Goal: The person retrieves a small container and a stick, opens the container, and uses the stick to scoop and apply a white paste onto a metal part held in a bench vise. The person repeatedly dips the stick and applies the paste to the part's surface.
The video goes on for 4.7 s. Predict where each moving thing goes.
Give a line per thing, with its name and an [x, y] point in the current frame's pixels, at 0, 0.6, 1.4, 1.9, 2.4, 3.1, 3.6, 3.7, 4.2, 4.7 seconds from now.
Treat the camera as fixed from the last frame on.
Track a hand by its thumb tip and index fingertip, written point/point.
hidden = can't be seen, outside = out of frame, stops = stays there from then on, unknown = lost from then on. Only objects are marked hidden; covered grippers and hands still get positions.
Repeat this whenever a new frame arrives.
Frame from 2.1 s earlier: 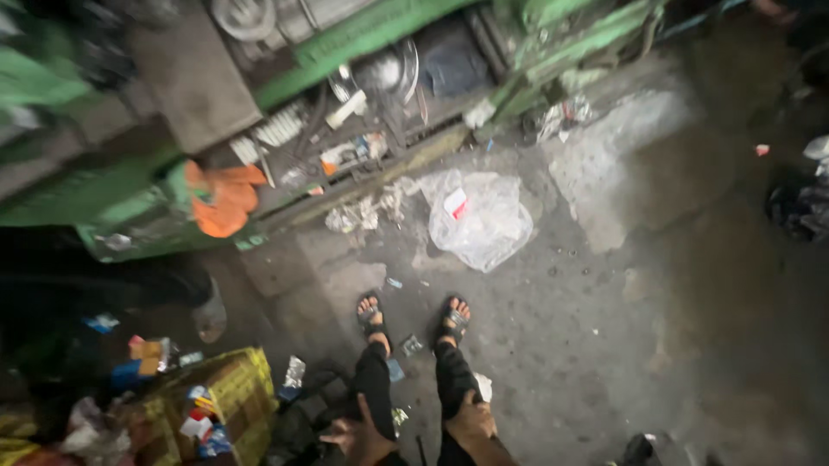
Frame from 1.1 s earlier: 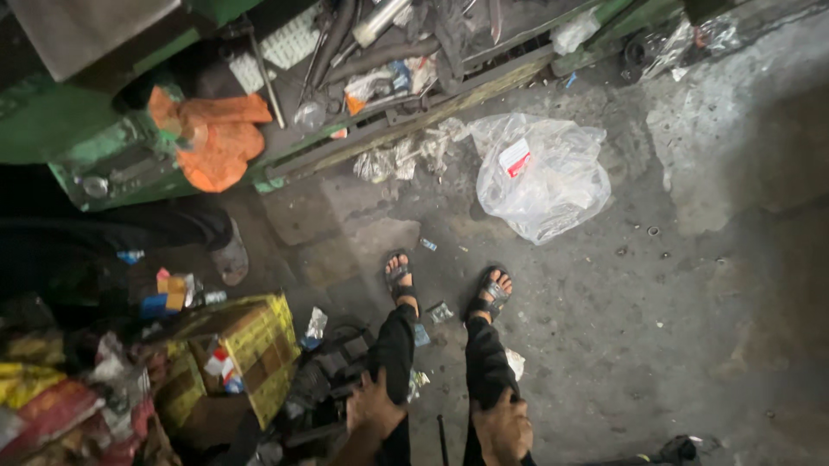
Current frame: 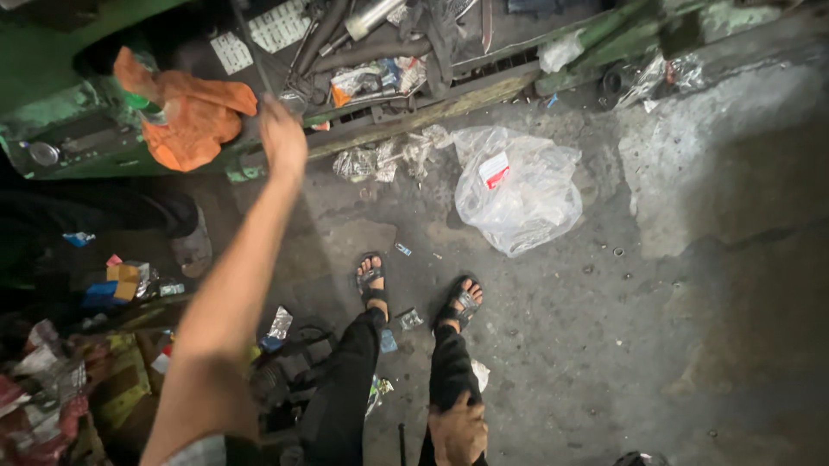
steel T-handle wrench: [254, 54] [465, 403] [489, 441] hidden outside [356, 444] [407, 405] [411, 401] [412, 394] [422, 393]
small metal socket: hidden hidden hidden hidden [614, 409] [369, 175] hidden hidden hidden hidden
left hand: [274, 80]/[282, 92] [450, 434]/[431, 366] outside unknown
right hand: [430, 402]/[471, 388] [439, 395]/[472, 385] outside/[454, 428] unknown

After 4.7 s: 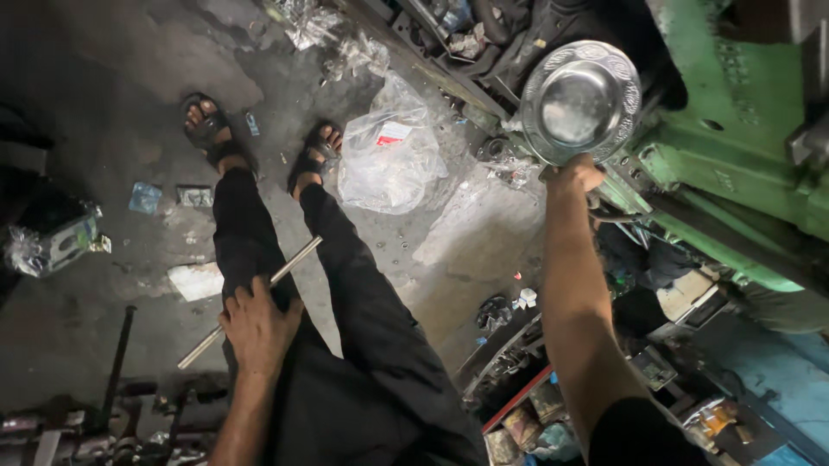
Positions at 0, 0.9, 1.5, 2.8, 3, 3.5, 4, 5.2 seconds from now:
steel T-handle wrench: [251, 302] [256, 299] [258, 308] [249, 287] [251, 283] [256, 282] [263, 279] [277, 269]
round steel bowl: [579, 104] [568, 70] [560, 44] hidden hidden hidden hidden outside
left hand: [298, 304]/[264, 280] [303, 304]/[271, 279] [300, 308]/[278, 285] [286, 283]/[262, 266] [288, 280]/[266, 261] [291, 277]/[268, 259] [297, 278]/[274, 259] [310, 269]/[285, 254]

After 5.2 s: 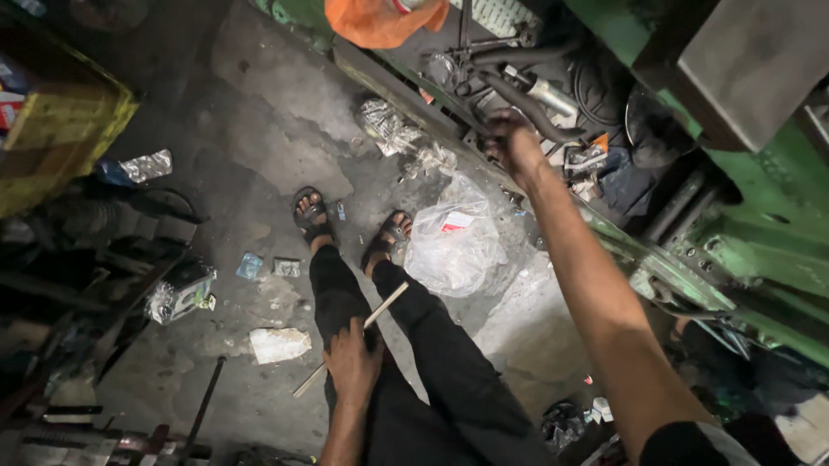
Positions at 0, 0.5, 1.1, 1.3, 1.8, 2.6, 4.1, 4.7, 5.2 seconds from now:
steel T-handle wrench: [352, 337] [352, 350] [333, 364] [327, 357] [290, 354] [276, 362] outside outside outside
small metal socket: hidden hidden [269, 223] [167, 232] outside outside outside outside outside
left hand: [380, 340]/[361, 323] [379, 349]/[360, 333] [355, 352]/[330, 349] [347, 344]/[321, 341] [299, 332]/[268, 334] [271, 337]/[256, 339] outside outside outside
right hand: [488, 124]/[487, 106] [453, 62]/[448, 46] [256, 226]/[265, 225] [155, 243]/[156, 232] outside outside outside outside outside

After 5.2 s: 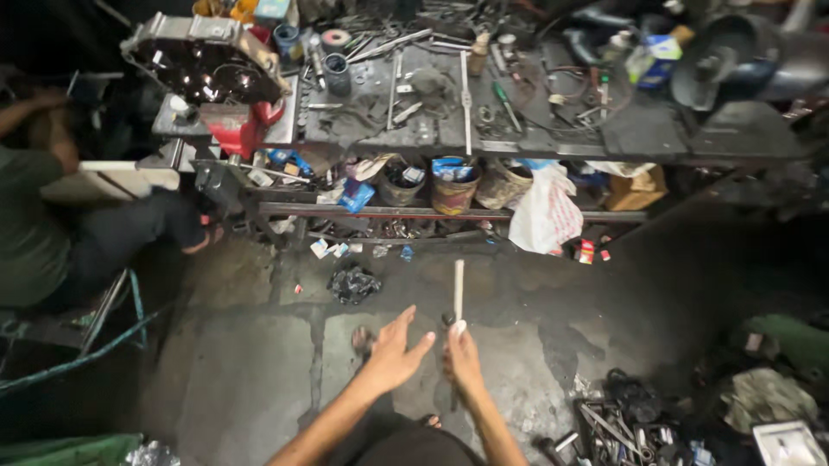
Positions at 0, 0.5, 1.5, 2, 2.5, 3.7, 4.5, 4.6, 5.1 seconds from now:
steel T-handle wrench: [459, 311] [438, 84] hidden hidden hidden hidden [418, 81] stops
small blue and white paste tubes: hidden hidden hidden hidden hidden hidden [373, 225] [373, 215] [401, 145]
left hand: [427, 338]/[411, 315] [358, 264]/[351, 262] [426, 317]/[392, 345] [442, 334]/[418, 363] [441, 337]/[417, 366] [394, 321]/[366, 346] [375, 236]/[375, 237] [375, 223]/[375, 222] [394, 164]/[394, 164]
right hand: [458, 328]/[446, 338] [437, 101]/[446, 100] [339, 215]/[339, 215] unknown

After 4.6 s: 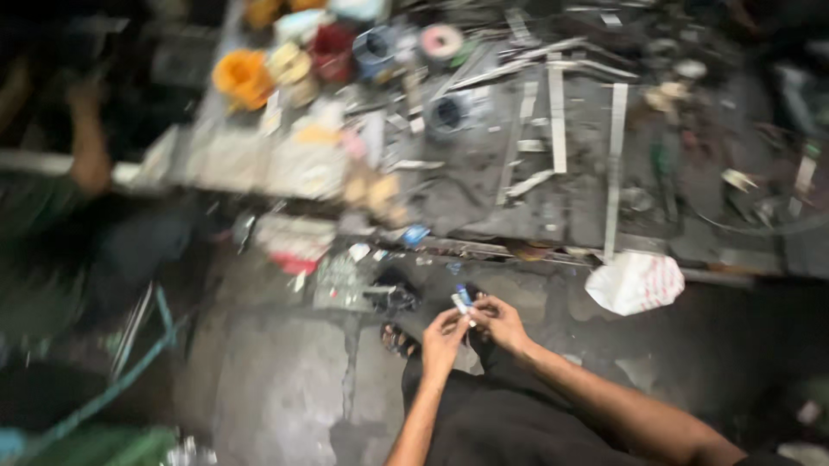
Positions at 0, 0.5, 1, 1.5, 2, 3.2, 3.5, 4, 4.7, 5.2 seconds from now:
small blue and white paste tubes: [462, 300] [529, 228] [473, 179] [478, 184] stops
left hand: [466, 317]/[463, 308] [505, 245]/[501, 239] [439, 199]/[430, 191] [448, 251]/[435, 239] [488, 428]/[475, 435] [681, 406]/[645, 387] [796, 434]/[757, 410] outside outside outside
right hand: [469, 309]/[468, 308] [518, 264]/[517, 250] [605, 213]/[604, 206] [612, 248]/[608, 242] [650, 407]/[654, 404] outside outside outside outside outside

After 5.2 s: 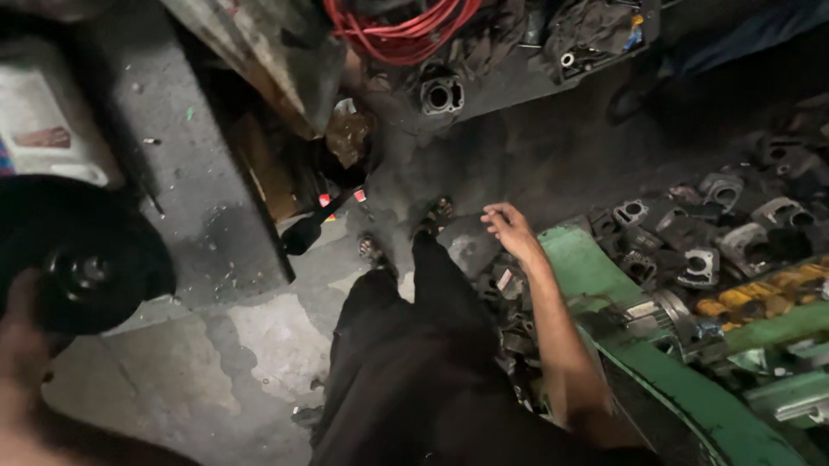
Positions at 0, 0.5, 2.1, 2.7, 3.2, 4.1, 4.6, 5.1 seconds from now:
left hand: [42, 290]/[46, 289] [45, 286]/outside [20, 145]/outside [180, 332]/[133, 344] [328, 421]/[336, 417] [132, 459]/[144, 450] [78, 430]/[91, 444] [50, 441]/[58, 450]
right hand: [490, 210]/[484, 208] [450, 232]/[445, 230] [354, 295]/[358, 288] [332, 260]/[337, 254] [295, 301]/[306, 292] [117, 368]/[126, 355] [20, 387]/[28, 379] [11, 339]/[25, 326]

